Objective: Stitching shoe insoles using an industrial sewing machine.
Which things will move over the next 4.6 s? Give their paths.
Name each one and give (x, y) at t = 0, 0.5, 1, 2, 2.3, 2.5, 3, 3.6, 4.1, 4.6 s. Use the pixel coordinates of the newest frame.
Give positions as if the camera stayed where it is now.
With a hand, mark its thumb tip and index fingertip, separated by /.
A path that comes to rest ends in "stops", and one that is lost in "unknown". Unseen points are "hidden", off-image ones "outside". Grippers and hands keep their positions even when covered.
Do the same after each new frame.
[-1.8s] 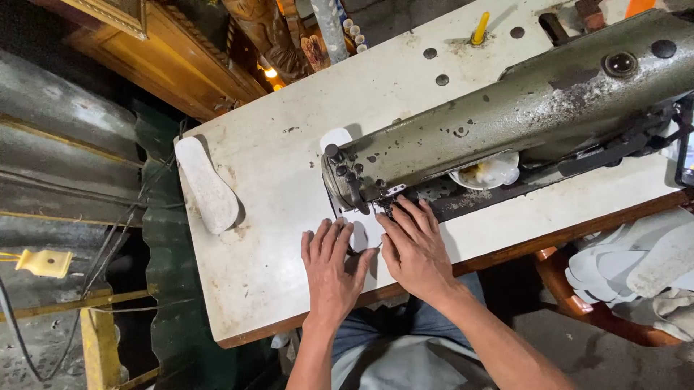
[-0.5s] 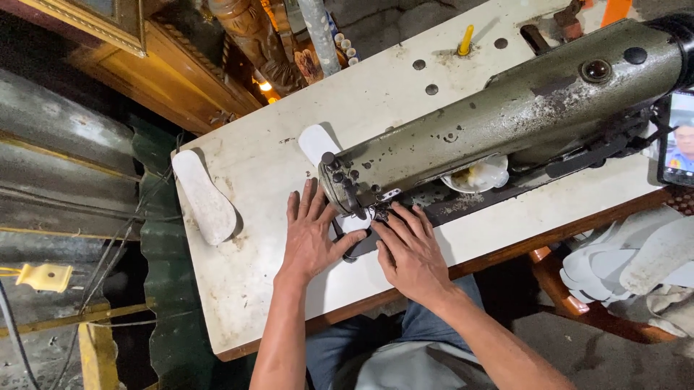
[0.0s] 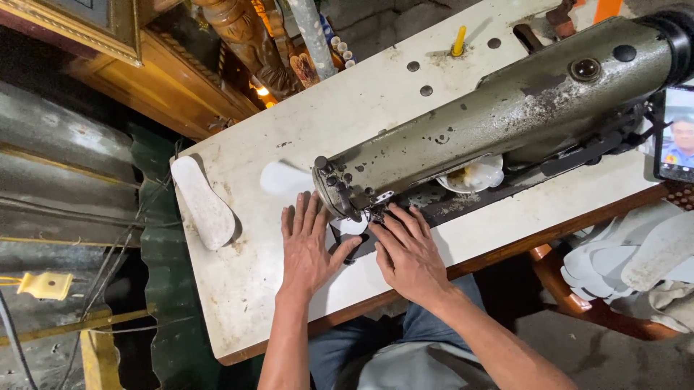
clean white insole: (314, 197) (315, 231) (365, 262) (371, 251) (368, 244) (367, 244) (363, 234) (356, 231) (343, 221) (337, 212)
stained off-white insole: (661, 253) (661, 253) (661, 253) (661, 253) (661, 253) (661, 253) (652, 245) (684, 246) stops
left hand: (364, 241)/(330, 202) (366, 266)/(334, 241) (410, 324)/(384, 282) (401, 303)/(376, 265) (395, 293)/(369, 259) (395, 291)/(372, 258) (395, 282)/(371, 249) (384, 276)/(360, 242) (376, 270)/(352, 237) (369, 262)/(346, 231)
right hand: (376, 242)/(370, 227) (383, 242)/(372, 221) (388, 239)/(373, 223) (484, 285)/(474, 283) (571, 262)/(574, 251) (604, 259)/(638, 254) (629, 264)/(689, 251) (664, 265)/(683, 253) unknown

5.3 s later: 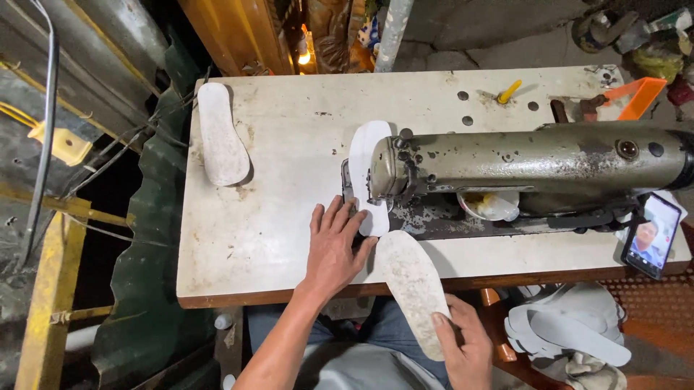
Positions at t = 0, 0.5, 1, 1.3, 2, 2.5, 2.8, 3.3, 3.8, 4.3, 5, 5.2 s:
clean white insole: (362, 179) (364, 175) (364, 173) (361, 170) (362, 166) (362, 162) (362, 159) (363, 152) (363, 145) (362, 140) (351, 130) (339, 121)
stained off-white insole: (415, 292) (399, 274) (407, 286) (410, 286) (402, 278) (391, 269) (384, 266) (380, 263) (378, 257) (374, 258) (371, 252) (372, 249)
left hand: (374, 236)/(365, 211) (359, 256)/(376, 209) (355, 246)/(375, 229) (350, 250)/(371, 224) (353, 236)/(368, 219) (365, 225)/(365, 213) (364, 217)/(364, 207) (360, 213)/(362, 200) (352, 200)/(354, 179) (359, 173)/(351, 146) (356, 167)/(347, 137) (340, 153)/(336, 133)
right hand: (437, 317)/(436, 303) (418, 320)/(408, 308) (446, 336)/(420, 293) (413, 313)/(402, 275) (399, 303)/(396, 266) (399, 304)/(388, 259) (398, 270)/(385, 255) (398, 262)/(382, 252) (397, 256)/(379, 247) (390, 269)/(378, 241) (396, 259)/(382, 245) (397, 260)/(383, 245)

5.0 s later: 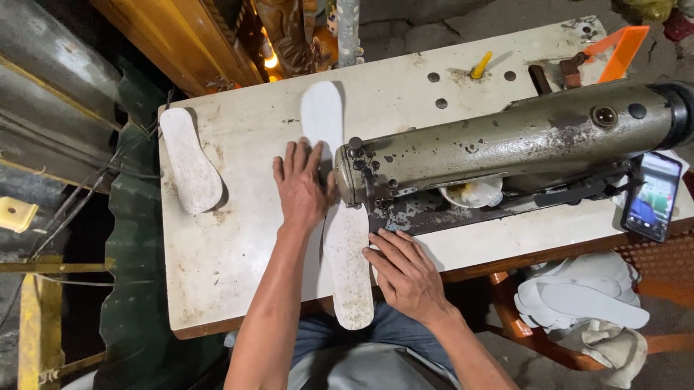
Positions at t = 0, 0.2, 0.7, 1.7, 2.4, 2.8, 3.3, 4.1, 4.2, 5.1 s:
clean white insole: (323, 132) (308, 126) (292, 167) (192, 162) stops
stained off-white insole: (349, 263) (350, 259) (352, 250) (351, 231) (350, 220) (348, 211) (344, 193) (343, 178) (342, 176) (320, 175)
left hand: (332, 171)/(319, 142) (313, 160)/(307, 139) (299, 203)/(279, 188) (368, 287)/(350, 238) (365, 275)/(348, 230) (367, 267)/(346, 223) (367, 254)/(345, 214) (363, 236)/(339, 201) (363, 233)/(340, 198) (361, 236)/(339, 206)
right hand: (381, 262)/(364, 251) (383, 263)/(366, 250) (383, 263)/(366, 246) (381, 265)/(367, 248) (383, 264)/(368, 247) (382, 259)/(367, 247) (375, 244)/(371, 228) stops

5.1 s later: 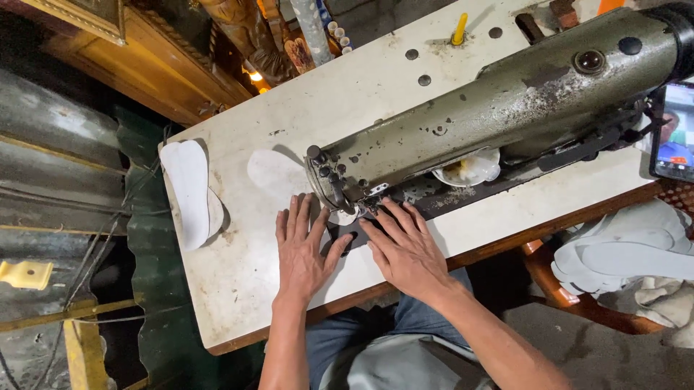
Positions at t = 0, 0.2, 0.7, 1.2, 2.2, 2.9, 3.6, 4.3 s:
stained off-white insole: (300, 185) (295, 199) (301, 227) (325, 253) (349, 251) (349, 240) (348, 232) (344, 224)
left hand: (354, 237)/(329, 210) (352, 239)/(330, 213) (357, 251)/(327, 223) (374, 271)/(347, 242) (373, 305)/(358, 273) (370, 297)/(360, 272) (365, 289)/(350, 260) (360, 281)/(347, 254)

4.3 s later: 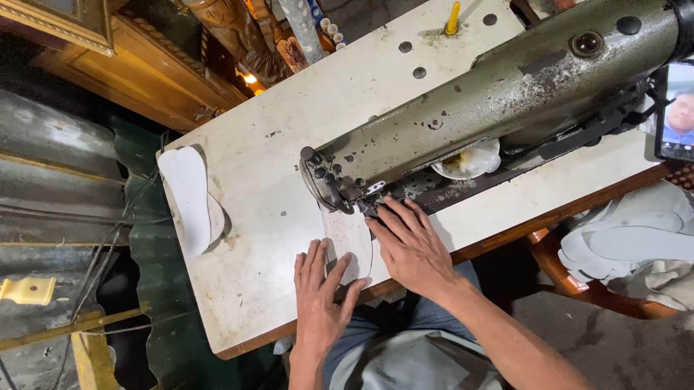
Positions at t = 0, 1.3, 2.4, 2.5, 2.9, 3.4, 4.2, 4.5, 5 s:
stained off-white insole: (345, 225) (340, 215) (343, 212) (341, 211) (339, 211) (335, 208) (330, 203) (328, 200) (330, 196)
left hand: (364, 282)/(349, 256) (362, 266)/(343, 240) (355, 261)/(343, 234) (357, 263)/(344, 233) (355, 262)/(343, 233) (353, 260)/(339, 232) (352, 257)/(338, 229) (348, 254)/(337, 229) (352, 251)/(338, 224)
right hand: (381, 241)/(368, 221) (383, 240)/(368, 223) (380, 245)/(370, 228) (388, 245)/(379, 228) (429, 233)/(418, 220) (679, 48)/(675, 32) outside outside outside/(693, 80)

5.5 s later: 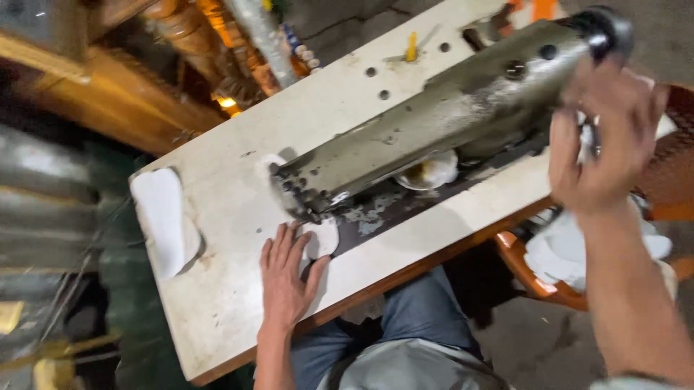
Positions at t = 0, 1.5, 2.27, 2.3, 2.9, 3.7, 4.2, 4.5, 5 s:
stained off-white insole: (300, 208) (291, 201) (288, 197) (288, 197) (282, 197) (270, 208) (268, 217) (268, 228) (275, 244)
left hand: (326, 259)/(310, 234) (331, 249)/(309, 225) (327, 244)/(310, 225) (327, 244)/(310, 225) (328, 239)/(308, 221) (324, 238)/(304, 224) (320, 240)/(298, 227) (316, 242)/(300, 229) (313, 250)/(296, 229)
right hand: (564, 113)/(570, 102) (343, 247)/(341, 232) (345, 246)/(338, 232) (345, 246)/(338, 232) (345, 247)/(339, 231) (345, 247)/(338, 234) (345, 247)/(337, 233) (345, 248)/(335, 226) (343, 247)/(335, 225)

